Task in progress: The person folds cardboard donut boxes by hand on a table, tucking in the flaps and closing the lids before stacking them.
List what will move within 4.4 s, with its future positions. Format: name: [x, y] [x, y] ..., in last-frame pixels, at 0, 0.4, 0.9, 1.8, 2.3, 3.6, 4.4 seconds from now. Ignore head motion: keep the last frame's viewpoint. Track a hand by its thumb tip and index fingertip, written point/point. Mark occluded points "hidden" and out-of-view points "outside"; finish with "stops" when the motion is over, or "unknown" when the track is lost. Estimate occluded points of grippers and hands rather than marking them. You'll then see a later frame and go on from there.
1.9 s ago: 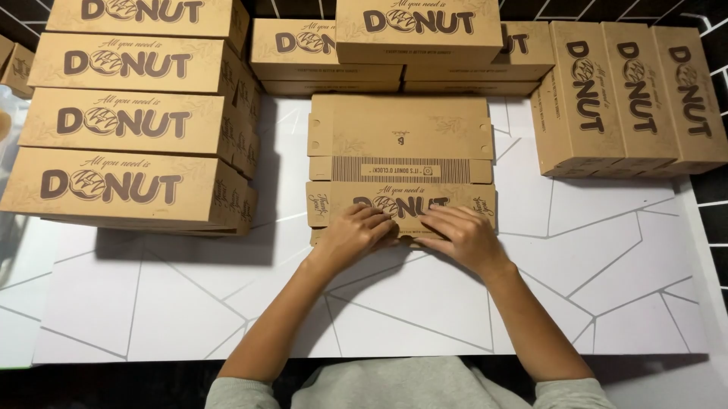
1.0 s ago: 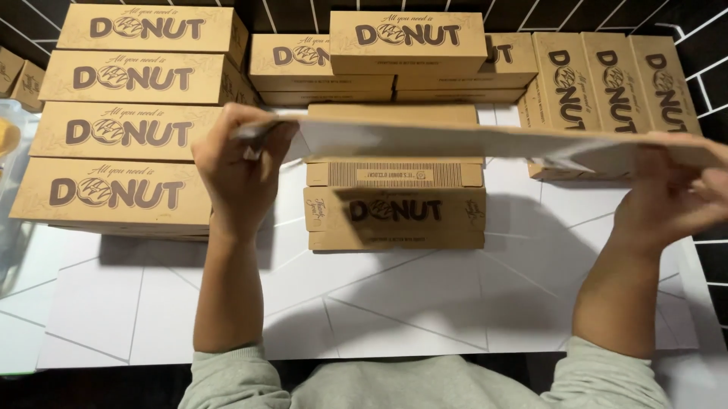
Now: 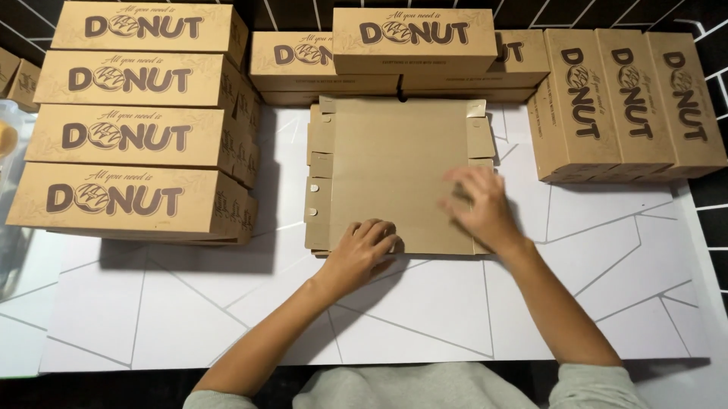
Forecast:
brown cardboard donut box: [400, 177] [400, 173] [399, 174] [395, 159] [393, 159] [391, 153] [389, 150]
left hand: [389, 261]/[395, 240] [359, 248]/[367, 234] [311, 235]/[303, 217] [328, 203]/[324, 201] [344, 231]/[322, 212] [323, 213]/[328, 200] [425, 226]/[433, 209]
right hand: [439, 202]/[445, 181] [468, 251]/[463, 240] [488, 240]/[482, 226] [480, 200]/[478, 205] [452, 218]/[457, 208] [470, 208]/[468, 202] [470, 204]/[469, 201]

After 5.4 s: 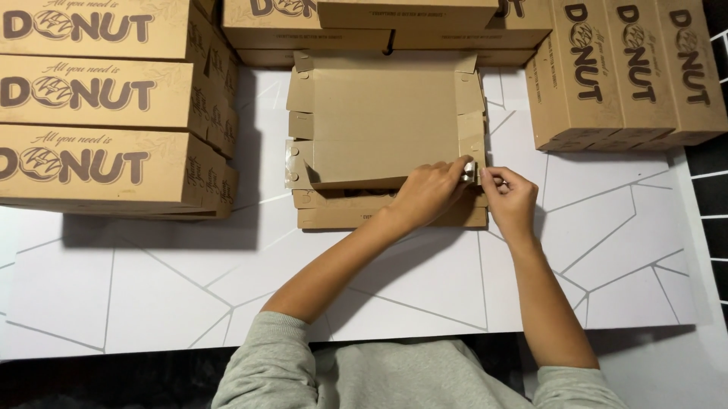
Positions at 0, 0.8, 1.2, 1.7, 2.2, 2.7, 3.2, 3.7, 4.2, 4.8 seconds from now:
left hand: [459, 187]/[465, 161] [458, 187]/[461, 170] [458, 187]/[461, 171] [459, 186]/[464, 170] [459, 189]/[462, 177] [460, 186]/[465, 176] [457, 191]/[467, 177] [453, 192]/[464, 173] [453, 190]/[468, 178] [302, 180]/[303, 182]
right hand: [485, 170]/[482, 175] [482, 173]/[477, 178] [480, 172]/[476, 178] [488, 171]/[482, 176] [475, 175]/[478, 172] [474, 177]/[476, 163] [473, 186]/[477, 169] [472, 195]/[476, 179] [471, 187]/[479, 169] [399, 203]/[399, 190]

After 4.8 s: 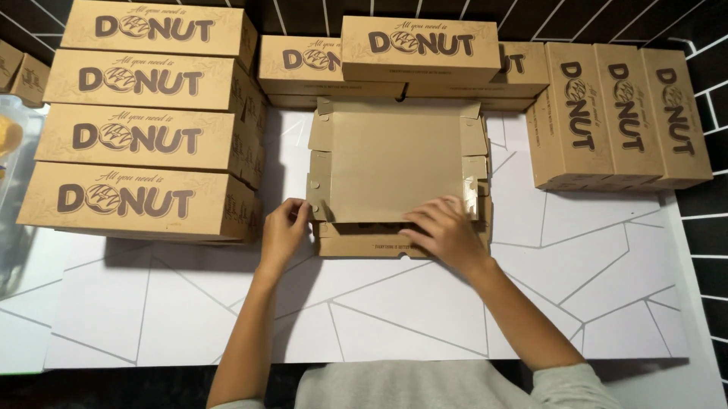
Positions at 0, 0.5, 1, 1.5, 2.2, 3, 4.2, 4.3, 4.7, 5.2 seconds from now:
left hand: [308, 205]/[309, 207] [330, 204]/[332, 215] [323, 209]/[327, 216] [331, 216]/[329, 220] [325, 210]/[327, 220] [327, 210]/[329, 220] [332, 217]/[334, 220] [331, 217]/[332, 220] [332, 217]/[332, 224] [324, 222]/[316, 210]
right hand: [401, 231]/[401, 218] [339, 228]/[338, 205] [344, 229]/[338, 212] [345, 229]/[337, 211] [344, 231]/[334, 214] [348, 230]/[334, 218] [347, 234]/[339, 211] [345, 235]/[336, 210] [347, 232]/[337, 213] [435, 207]/[434, 195]

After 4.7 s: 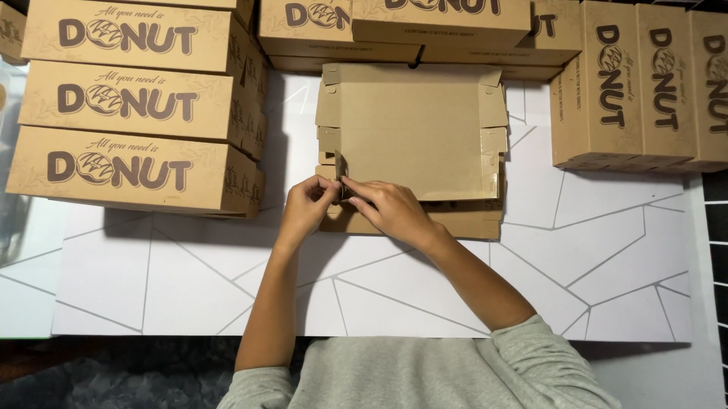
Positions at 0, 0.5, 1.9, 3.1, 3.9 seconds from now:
left hand: [338, 184]/[338, 192] [330, 189]/[321, 176] [324, 120]/[334, 139] [343, 123]/[331, 127] [341, 116]/[336, 120]
right hand: [354, 200]/[344, 180] [449, 176]/[449, 162] [478, 125]/[468, 133] [493, 102]/[487, 101] [475, 118]/[484, 133]

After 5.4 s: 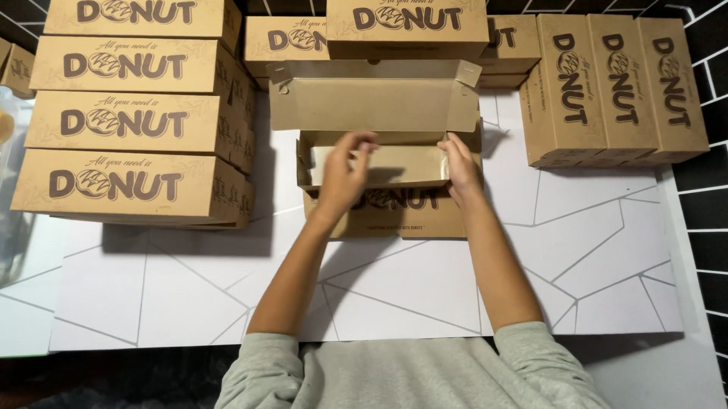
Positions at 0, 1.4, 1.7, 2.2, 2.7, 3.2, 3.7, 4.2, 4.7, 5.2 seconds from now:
brown cardboard donut box: [379, 134] [360, 138] [361, 137] [361, 140] [359, 143] [361, 142] [368, 141] [399, 135] [402, 129] [405, 132]
left hand: [368, 147]/[376, 137] [432, 150]/[425, 155] [430, 152]/[424, 156] [422, 156]/[421, 158] [423, 158]/[422, 158] [425, 158]/[427, 158] [437, 168]/[438, 160] [316, 142]/[305, 156] [327, 151]/[321, 149] [333, 158]/[327, 158]
right hand: [439, 141]/[448, 133] [422, 164]/[427, 153] [423, 170]/[431, 149] [431, 158]/[433, 150] [433, 150]/[443, 151] [435, 152]/[441, 154] [432, 153]/[440, 154] [471, 153]/[479, 135] [466, 126]/[478, 107] [351, 153]/[332, 135]

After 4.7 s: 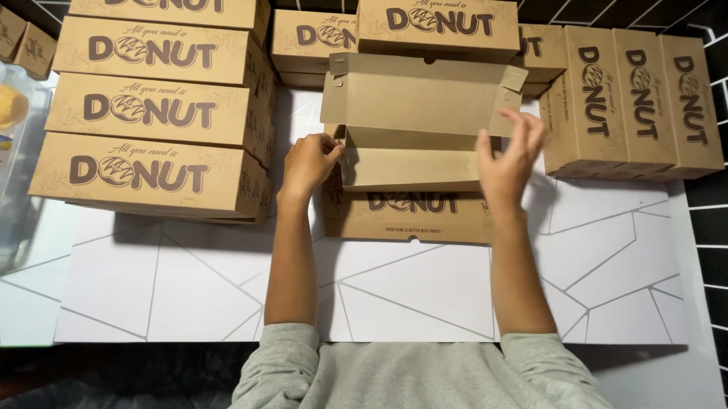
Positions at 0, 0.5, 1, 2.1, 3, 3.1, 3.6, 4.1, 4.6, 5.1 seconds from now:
brown cardboard donut box: [417, 131] [422, 134] [422, 134] [418, 144] [400, 154] [397, 152] [377, 143] stops
left hand: [341, 149]/[334, 147] [348, 156]/[341, 156] [345, 155]/[342, 155] [345, 151]/[336, 144] [492, 143]/[462, 147] [495, 139]/[464, 144] [453, 140]/[448, 140] [465, 150]/[454, 149] stops
right hand: [484, 131]/[498, 113] [367, 152]/[349, 133] [362, 156]/[348, 130] [399, 154]/[385, 136] [474, 133]/[479, 120] [465, 131]/[472, 119] [468, 139]/[474, 133] [466, 143]/[471, 136] stops

